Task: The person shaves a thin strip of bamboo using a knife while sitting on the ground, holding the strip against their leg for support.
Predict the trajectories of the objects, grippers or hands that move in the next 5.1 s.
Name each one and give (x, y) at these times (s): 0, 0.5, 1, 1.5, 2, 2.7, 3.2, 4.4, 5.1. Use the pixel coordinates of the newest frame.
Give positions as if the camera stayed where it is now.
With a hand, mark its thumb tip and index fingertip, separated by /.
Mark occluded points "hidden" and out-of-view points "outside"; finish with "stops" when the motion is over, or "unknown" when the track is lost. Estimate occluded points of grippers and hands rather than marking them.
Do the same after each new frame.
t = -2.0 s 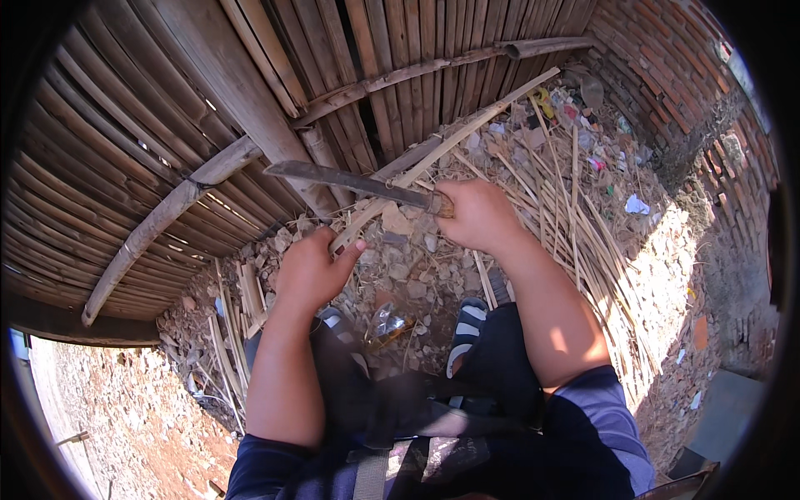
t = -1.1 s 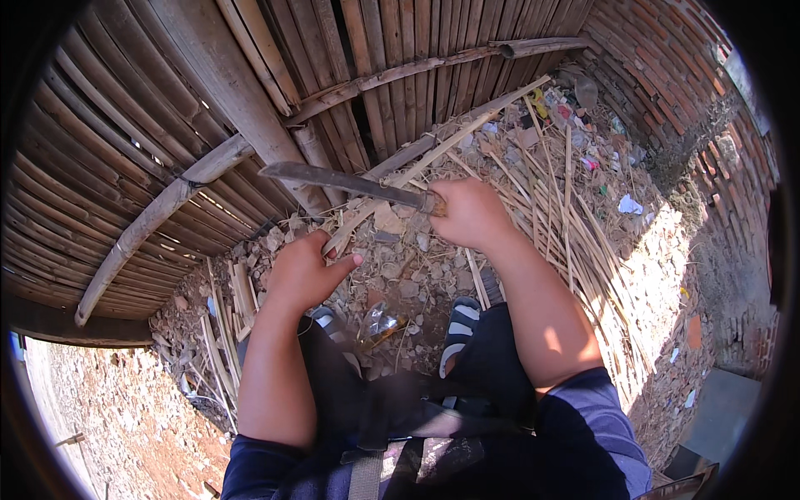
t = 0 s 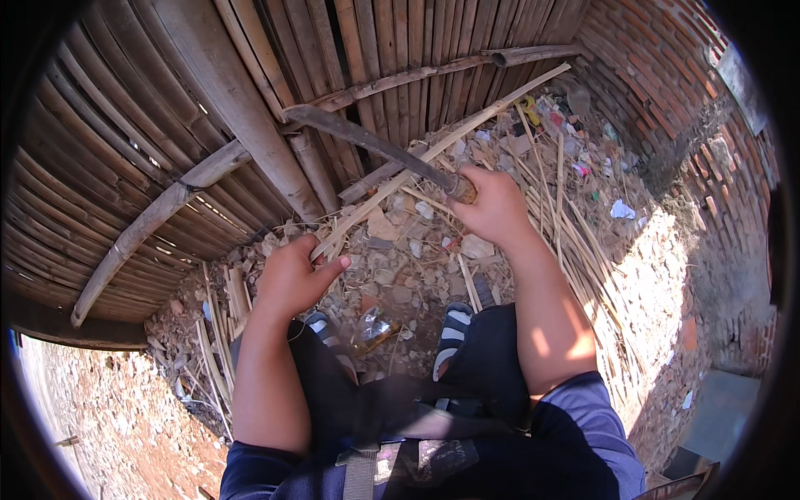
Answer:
long knife with wooden handle: (385, 149) (406, 135) (393, 169) (372, 177) (366, 189) (362, 201) (368, 183) (431, 126) (404, 151)
pale flat bamboo strip: (415, 167) (412, 180) (410, 180) (412, 164) (380, 180) (368, 182) (386, 179) (397, 191) (396, 181)
left hand: (346, 264)/(312, 266) (349, 278)/(315, 278) (348, 246)/(332, 256) (331, 244)/(318, 254) (319, 244)/(308, 254) (328, 249)/(303, 249) (339, 255)/(313, 251) (351, 268)/(321, 257) (351, 267)/(322, 258)
right hand: (450, 200)/(455, 179) (447, 194)/(455, 173) (443, 206)/(451, 192) (446, 212)/(445, 191) (438, 219)/(435, 198) (441, 228)/(437, 205) (432, 214)/(434, 192) (452, 198)/(458, 188) (457, 197)/(461, 178)

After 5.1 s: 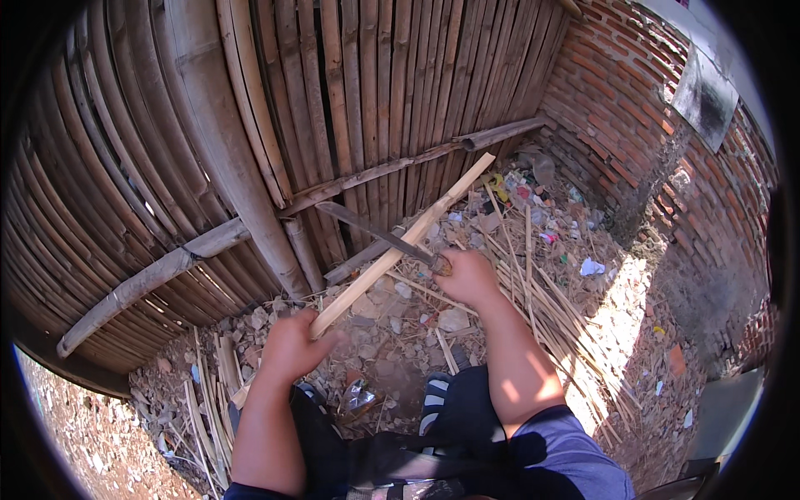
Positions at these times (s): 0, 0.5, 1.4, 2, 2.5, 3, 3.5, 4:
long knife with wooden handle: (388, 237) (468, 196) (373, 256) (359, 268) (395, 223) (379, 236) (390, 217) (360, 240)
right hand: (434, 277)/(437, 260) (467, 246)/(474, 237) (436, 278)/(437, 256) (425, 285)/(421, 261) (430, 270)/(433, 255) (424, 282)/(424, 261) (418, 273)/(422, 259) (397, 290)/(400, 275)

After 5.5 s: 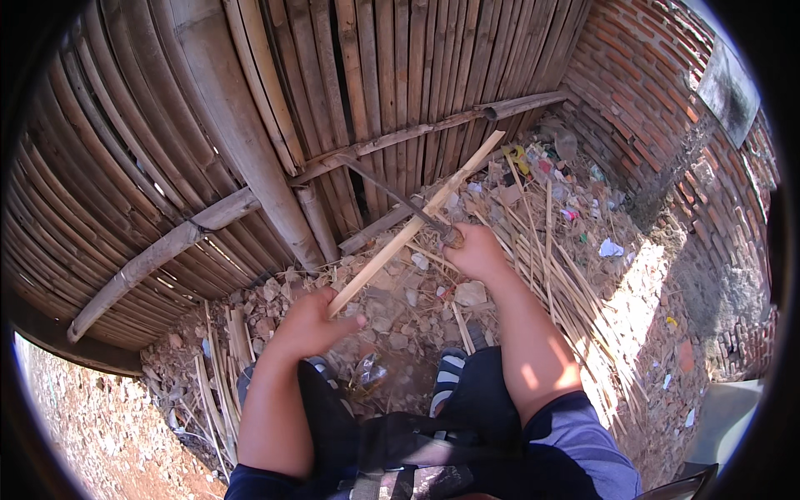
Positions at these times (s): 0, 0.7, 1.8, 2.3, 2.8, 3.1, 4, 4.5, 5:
long knife with wooden handle: (401, 200) (357, 257) (399, 208) (452, 189) (419, 208) (425, 203) (441, 185) (360, 237) (381, 221)
pale flat bamboo strip: (396, 244) (389, 246) (400, 248) (406, 247) (407, 252) (415, 265) (391, 204) (379, 234) (391, 252)
left hand: (363, 321)/(343, 309) (359, 323)/(336, 308) (365, 323)/(341, 310) (366, 320)/(342, 309) (359, 320)/(341, 311) (347, 329)/(347, 325) (327, 276)/(319, 273) (332, 287)/(316, 294) (339, 299)/(320, 306)
right hand: (446, 249)/(451, 233) (430, 272)/(428, 251) (449, 249)/(452, 233) (470, 243)/(478, 230) (451, 250)/(459, 231) (458, 248)/(466, 228) (475, 249)/(487, 231) (425, 277)/(427, 257) (428, 273)/(430, 253)

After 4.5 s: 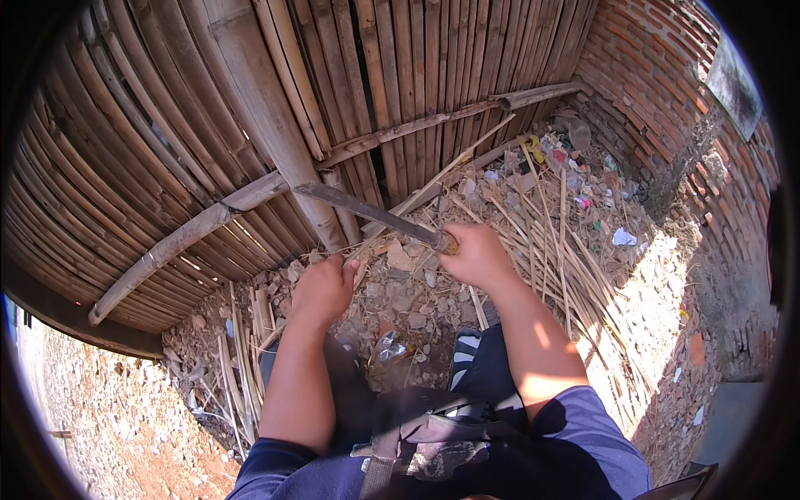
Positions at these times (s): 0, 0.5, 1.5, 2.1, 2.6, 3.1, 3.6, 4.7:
long knife with wooden handle: (380, 216) (399, 203) (353, 248) (431, 176) (401, 213) (387, 234) (410, 197) (475, 158)
pale flat bamboo strip: (398, 214) (409, 230) (403, 225) (411, 226) (413, 233) (406, 234) (421, 227) (426, 220)
left hand: (354, 262)/(339, 270) (361, 273)/(343, 281) (356, 273)/(342, 280) (361, 274)/(347, 282) (358, 277)/(345, 286) (356, 275)/(340, 285) (370, 280)/(348, 289) (372, 284)/(346, 292)
right hand: (440, 253)/(442, 235) (444, 250)/(445, 232) (424, 260)/(425, 247) (454, 240)/(457, 228) (454, 246)/(454, 232) (454, 252)/(452, 235) (463, 235)/(467, 217) (490, 215)/(498, 203)

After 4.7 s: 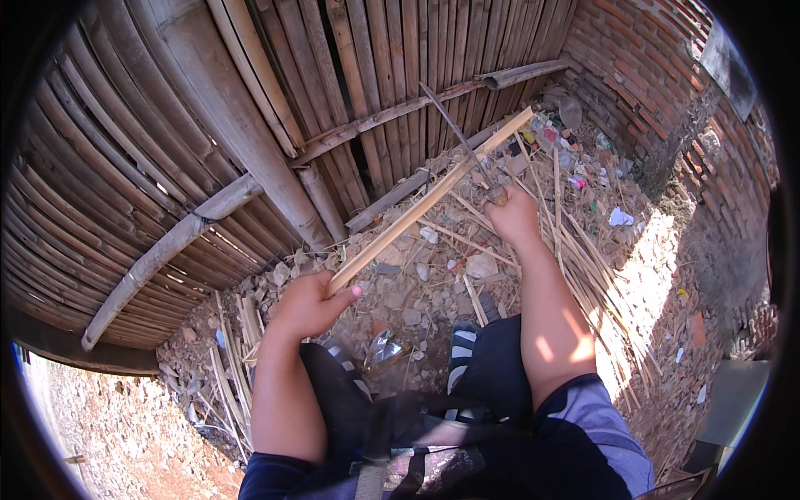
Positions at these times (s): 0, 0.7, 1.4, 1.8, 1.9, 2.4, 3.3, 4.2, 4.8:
long knife with wooden handle: (464, 142) (456, 146) (443, 151) (419, 169) (469, 145) (519, 131) (522, 153) (411, 169) (407, 175)
pale flat bamboo strip: (412, 215) (405, 209) (405, 212) (402, 209) (417, 210) (408, 227) (395, 246) (368, 215) (372, 218)
left hand: (359, 290)/(331, 299) (354, 289)/(327, 299) (352, 289)/(328, 302) (344, 291)/(326, 306) (359, 286)/(337, 300) (352, 290)/(331, 303) (372, 287)/(347, 277) (324, 270)/(302, 278) (332, 271)/(311, 279)
right hand: (484, 204)/(491, 189) (485, 205)/(493, 190) (478, 205)/(488, 189) (472, 209)/(475, 196) (490, 199)/(497, 187) (490, 176)/(499, 167) (498, 165)/(500, 177) (453, 225)/(454, 202) (453, 223)/(457, 209)

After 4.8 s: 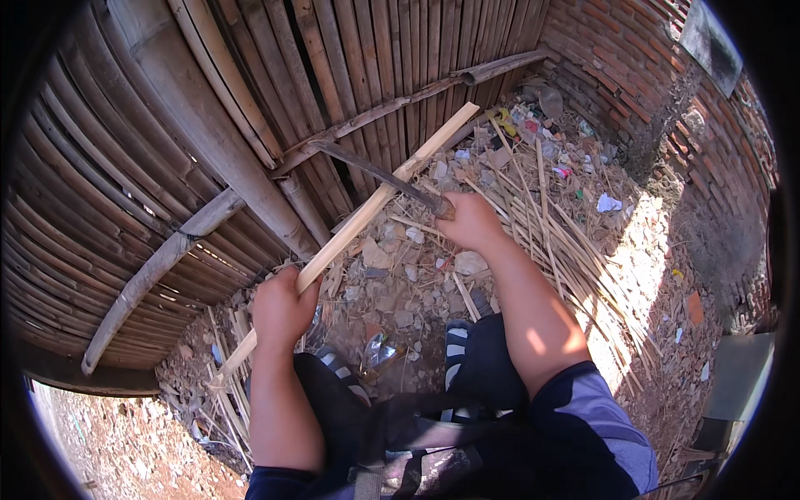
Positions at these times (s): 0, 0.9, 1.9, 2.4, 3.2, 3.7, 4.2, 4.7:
long knife with wooden handle: (388, 177) (332, 238) (418, 157) (374, 188) (490, 129) (362, 193) (400, 165) (418, 162)
pale flat bamboo strip: (355, 224) (350, 228) (361, 233) (354, 235) (349, 207) (351, 228) (358, 231) (363, 237)
right hand: (436, 223)/(440, 208) (410, 250)/(412, 234) (455, 211)/(460, 194) (437, 226)/(437, 208) (483, 185)/(492, 175) (432, 222)/(434, 200) (441, 219)/(444, 203) (455, 211)/(460, 197)

